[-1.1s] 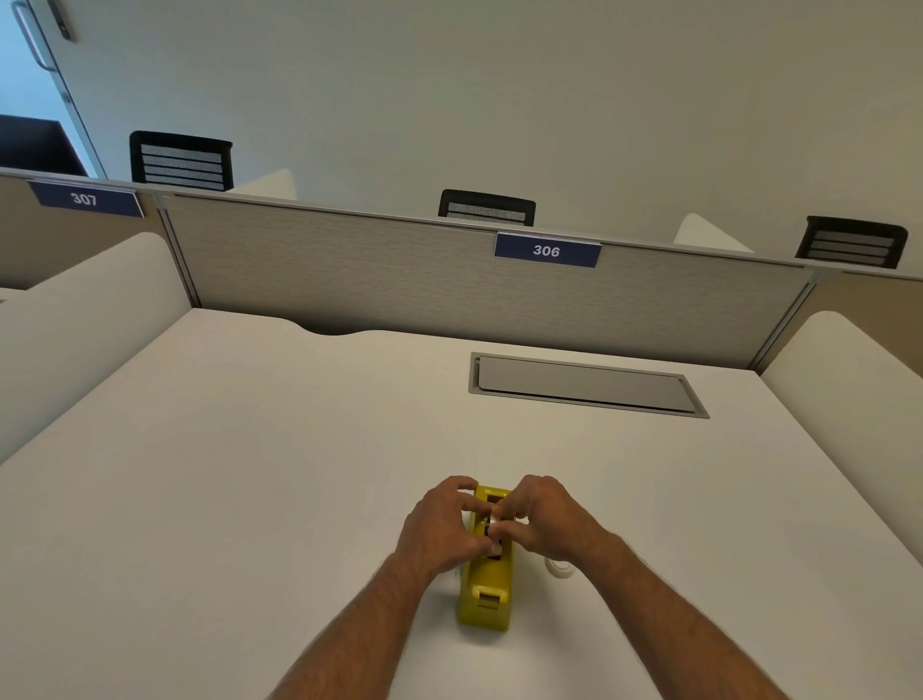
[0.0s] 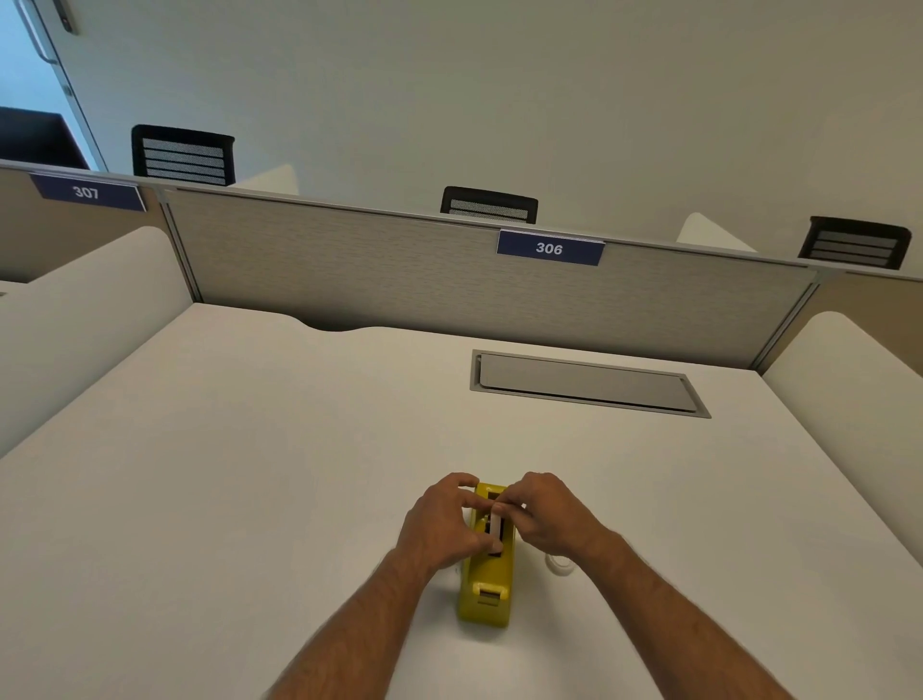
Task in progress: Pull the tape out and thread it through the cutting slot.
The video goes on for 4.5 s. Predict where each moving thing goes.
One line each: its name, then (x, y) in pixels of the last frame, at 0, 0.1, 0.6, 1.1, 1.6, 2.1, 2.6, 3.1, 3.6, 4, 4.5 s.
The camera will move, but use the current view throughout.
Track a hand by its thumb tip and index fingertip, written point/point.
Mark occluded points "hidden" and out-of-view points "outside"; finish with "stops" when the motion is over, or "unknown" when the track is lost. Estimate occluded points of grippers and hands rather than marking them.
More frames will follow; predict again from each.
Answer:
right hand: (493, 501)/(493, 508) (492, 507)/(492, 514) (493, 519)/(491, 516) (491, 520)/(493, 505) (497, 518)/(495, 516) (493, 509)/(497, 501) (493, 499)/(494, 488) (492, 493)/(495, 488) (491, 495)/(495, 487) (490, 487)/(493, 478) (490, 485)/(494, 475)

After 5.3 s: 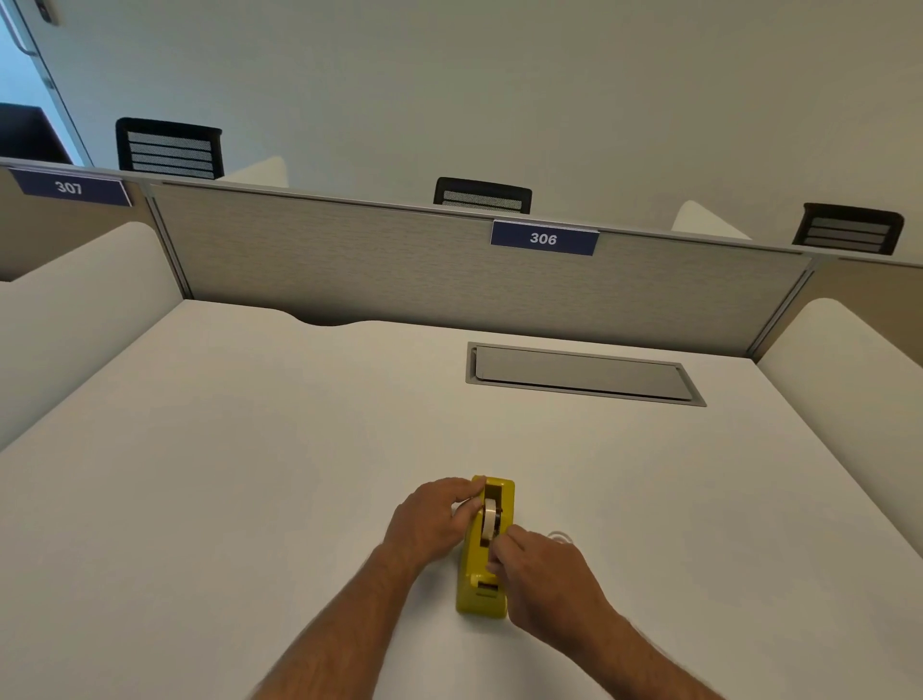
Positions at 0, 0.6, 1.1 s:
right hand: (483, 561)/(486, 548) (493, 656)/(501, 632) (482, 636)/(497, 629)

